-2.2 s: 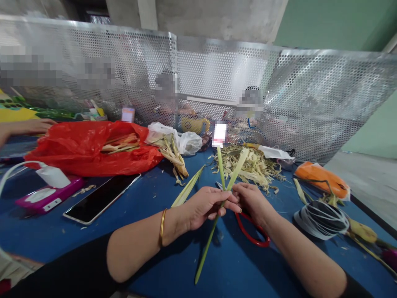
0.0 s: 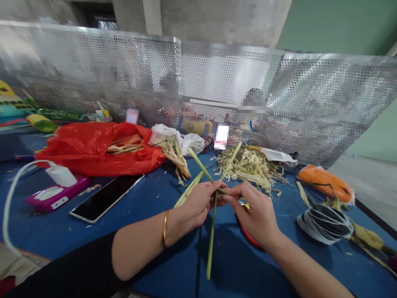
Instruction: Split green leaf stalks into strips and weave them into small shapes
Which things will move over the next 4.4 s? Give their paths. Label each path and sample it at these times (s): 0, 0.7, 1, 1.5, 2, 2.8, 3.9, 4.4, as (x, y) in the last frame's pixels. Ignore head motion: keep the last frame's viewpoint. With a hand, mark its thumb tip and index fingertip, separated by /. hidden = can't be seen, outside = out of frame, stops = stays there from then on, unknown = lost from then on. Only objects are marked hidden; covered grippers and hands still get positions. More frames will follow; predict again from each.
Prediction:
woven green leaf strips: (218, 189) (228, 201) (218, 191) (215, 186) (231, 209) (211, 187) (228, 194) (220, 189)
left hand: (222, 181)/(226, 187) (241, 202)/(239, 211) (226, 186)/(227, 190) (220, 181)/(225, 185) (245, 213)/(240, 224) (211, 184)/(219, 182) (227, 189)/(231, 194) (224, 190)/(223, 188)
right hand: (227, 200)/(230, 202) (229, 189)/(234, 202) (229, 193)/(227, 187) (236, 190)/(228, 178) (227, 194)/(231, 203) (221, 208)/(219, 211) (233, 185)/(237, 196) (228, 190)/(230, 198)

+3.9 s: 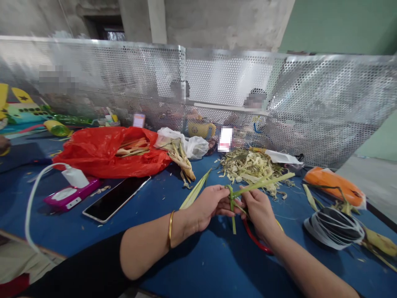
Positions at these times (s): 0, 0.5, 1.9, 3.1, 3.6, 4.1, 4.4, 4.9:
woven green leaf strips: (233, 195) (224, 191) (239, 199) (237, 200) (241, 201) (236, 195) (230, 186) (229, 187)
left hand: (232, 191)/(236, 196) (229, 191)/(228, 190) (243, 204)/(239, 206) (242, 213)/(235, 212) (236, 200)/(232, 205) (235, 192)/(231, 200) (230, 183)/(226, 191) (232, 185)/(227, 188)

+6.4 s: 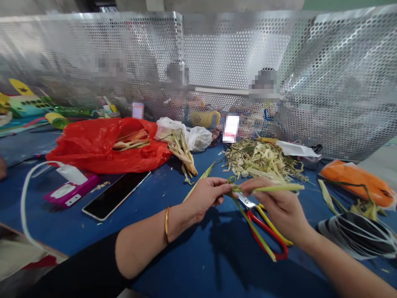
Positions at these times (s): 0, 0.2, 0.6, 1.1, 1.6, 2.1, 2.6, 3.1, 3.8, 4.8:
woven green leaf strips: (235, 190) (237, 193) (236, 193) (235, 191) (230, 188) (233, 190) (236, 192) (237, 193) (237, 190) (239, 198)
left hand: (237, 185)/(235, 190) (240, 189)/(236, 189) (236, 188)/(233, 188) (232, 186)/(223, 183) (232, 185)/(228, 180) (234, 189)/(229, 184) (236, 192)/(234, 189) (236, 192)/(235, 188) (236, 189)/(235, 187) (241, 202)/(242, 205)
right hand: (254, 192)/(243, 192) (253, 184)/(248, 198) (244, 200)/(246, 217) (239, 194)/(243, 216) (247, 187)/(242, 189) (240, 199)/(248, 214) (240, 199)/(247, 214) (239, 198)/(245, 213) (241, 197)/(247, 210) (238, 196)/(242, 201)

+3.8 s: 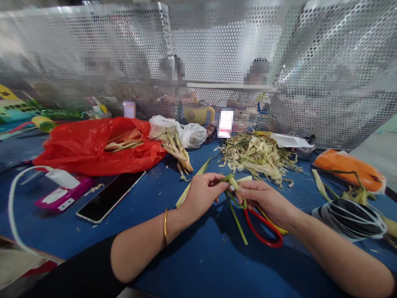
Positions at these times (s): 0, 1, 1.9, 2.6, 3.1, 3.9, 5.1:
woven green leaf strips: (231, 184) (234, 192) (241, 203) (225, 188) (222, 186) (226, 183) (225, 182)
left hand: (231, 183)/(230, 181) (236, 196)/(237, 198) (246, 207)/(241, 212) (230, 182)/(226, 188) (228, 180)/(227, 184) (224, 183)/(233, 185) (229, 188)/(233, 184)
right hand: (235, 190)/(241, 203) (232, 190)/(237, 194) (256, 163)/(262, 174) (236, 190)/(236, 199) (233, 207)/(223, 201) (226, 208)/(215, 195) (219, 240)/(213, 233)

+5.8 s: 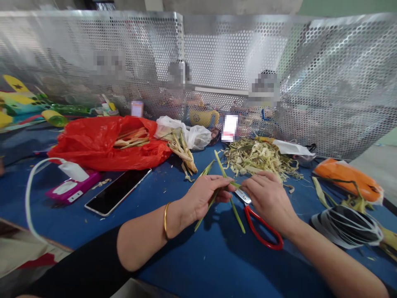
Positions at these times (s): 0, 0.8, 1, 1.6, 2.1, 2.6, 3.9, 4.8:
woven green leaf strips: (228, 185) (240, 195) (242, 197) (228, 186) (223, 180) (222, 189) (234, 206) (229, 191)
left hand: (232, 179)/(234, 181) (245, 196)/(244, 199) (246, 199)/(245, 203) (221, 176)/(232, 186) (223, 178)/(228, 179) (230, 190)/(230, 187) (230, 186)/(237, 203) (230, 191)/(234, 195)
right hand: (243, 185)/(242, 192) (241, 182)/(246, 191) (240, 181)/(250, 192) (257, 187)/(261, 192) (267, 181)/(266, 187) (237, 208)/(248, 225) (247, 210)/(249, 214) (263, 188)/(256, 180)

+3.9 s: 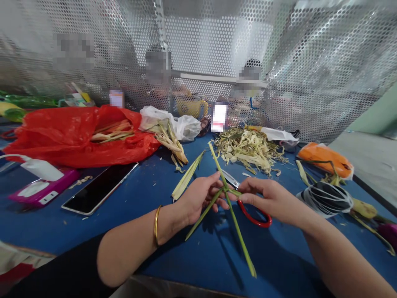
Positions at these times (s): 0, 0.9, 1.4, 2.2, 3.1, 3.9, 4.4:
woven green leaf strips: (226, 190) (221, 177) (223, 180) (229, 178) (228, 184) (222, 179) (219, 181)
left hand: (222, 172)/(228, 188) (221, 177)/(226, 180) (226, 182)/(227, 181) (223, 173)/(222, 174) (228, 183)/(228, 181) (227, 178)/(229, 180) (225, 178)/(225, 183)
right hand: (238, 193)/(240, 197) (253, 171)/(246, 164) (236, 186)/(234, 189) (244, 180)/(236, 183) (235, 187)/(225, 187) (233, 191)/(232, 178) (228, 209)/(217, 205)

